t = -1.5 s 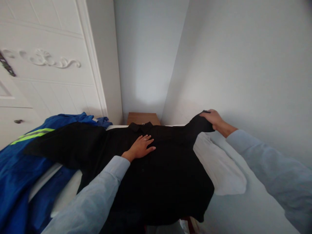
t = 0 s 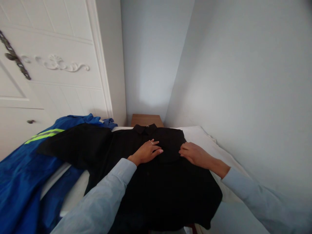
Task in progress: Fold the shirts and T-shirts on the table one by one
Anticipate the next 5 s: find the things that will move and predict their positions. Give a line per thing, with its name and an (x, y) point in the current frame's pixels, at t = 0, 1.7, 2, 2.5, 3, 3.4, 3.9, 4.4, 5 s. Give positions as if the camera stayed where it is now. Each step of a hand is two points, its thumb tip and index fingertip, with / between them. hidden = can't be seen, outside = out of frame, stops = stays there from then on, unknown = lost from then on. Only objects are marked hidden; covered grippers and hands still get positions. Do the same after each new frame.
black collared shirt: (152, 172) (147, 171) (151, 174) (151, 175) (149, 176) (148, 173) (149, 178) (154, 186) (152, 175)
left hand: (162, 150)/(162, 149) (74, 129)/(69, 130) (117, 141)/(115, 129) (117, 173)/(117, 157) (137, 149)/(135, 139) (137, 147)/(134, 141) (126, 135)/(129, 131) outside/(108, 233) outside
right hand: (181, 154)/(180, 156) (154, 145)/(155, 148) (154, 145)/(155, 148) (154, 145)/(156, 148) (156, 143)/(152, 138) (153, 147)/(151, 143) (153, 151)/(150, 143) outside/(187, 226) (206, 228)/(202, 221)

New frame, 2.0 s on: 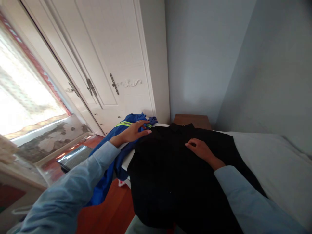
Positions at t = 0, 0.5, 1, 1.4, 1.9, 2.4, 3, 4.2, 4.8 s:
black collared shirt: (178, 169) (181, 172) (179, 172) (179, 170) (176, 173) (177, 179) (181, 172) (179, 187) (178, 182)
left hand: (150, 132)/(151, 124) (152, 157)/(154, 146) (170, 144)/(169, 135) (169, 142)/(169, 137) (155, 128)/(159, 125) (139, 196)/(140, 191) (148, 207)/(146, 207) (127, 216)/(129, 217) (134, 218)/(132, 210)
right hand: (186, 144)/(188, 147) (186, 144)/(189, 148) (188, 143)/(185, 137) (186, 147)/(184, 142) (183, 149)/(182, 141) outside outside outside outside

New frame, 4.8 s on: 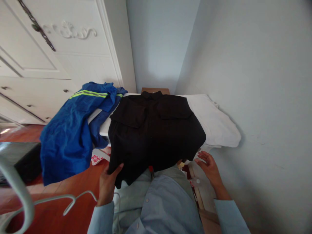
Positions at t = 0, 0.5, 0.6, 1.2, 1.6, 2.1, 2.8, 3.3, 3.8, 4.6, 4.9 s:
black collared shirt: (154, 132) (154, 133) (155, 134) (156, 131) (156, 131) (156, 131) (157, 131) (158, 142) (161, 140) (155, 100) (154, 102)
left hand: (123, 164)/(120, 163) (123, 164)/(117, 163) (123, 163)/(118, 166) (125, 164)/(122, 166) (115, 162)/(111, 163) (112, 163)/(114, 165) (124, 166)/(118, 161) (97, 161)/(97, 158) (68, 136)/(74, 129) (99, 38)/(93, 29) (115, 53)/(112, 53)
right hand: (196, 158)/(200, 152) (196, 150)/(198, 149) (200, 150)/(200, 150) (196, 156)/(201, 151) (206, 153)/(207, 151) (198, 159)/(199, 155) (198, 171)/(198, 170) (217, 166)/(214, 154) (237, 146)/(234, 142) (227, 57)/(220, 62) (205, 63)/(203, 64)

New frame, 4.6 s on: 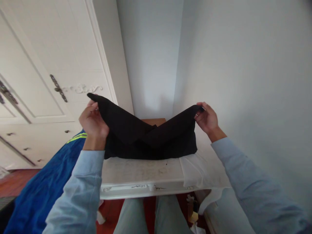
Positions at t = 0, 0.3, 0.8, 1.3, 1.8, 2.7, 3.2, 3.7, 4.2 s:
black collared shirt: (149, 140) (150, 137) (151, 145) (149, 146) (149, 145) (148, 155) (149, 158) (148, 160) (149, 161)
left hand: (99, 105)/(96, 101) (114, 105)/(111, 105) (130, 126)/(128, 124) (137, 137)/(134, 132) (139, 156)/(140, 145) (132, 170)/(136, 158) (141, 150)/(141, 144) stops
right hand: (203, 102)/(199, 105) (190, 103)/(188, 104) (172, 123)/(174, 122) (158, 137)/(157, 131) (160, 156)/(158, 147) (159, 176)/(156, 163) (146, 133)/(148, 136) (152, 125)/(151, 125) (144, 136)/(143, 133)

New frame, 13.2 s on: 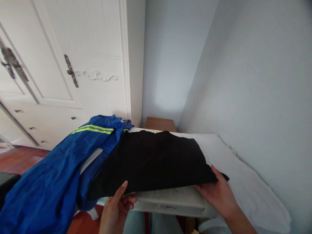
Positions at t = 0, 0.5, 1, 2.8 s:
black collared shirt: (158, 161) (157, 168) (154, 168) (224, 182)
left hand: (128, 185)/(128, 184) (122, 190)/(122, 195) unknown
right hand: (204, 167)/(201, 164) (197, 142)/(189, 149) (182, 141)/(182, 141) (283, 210)/(280, 214)

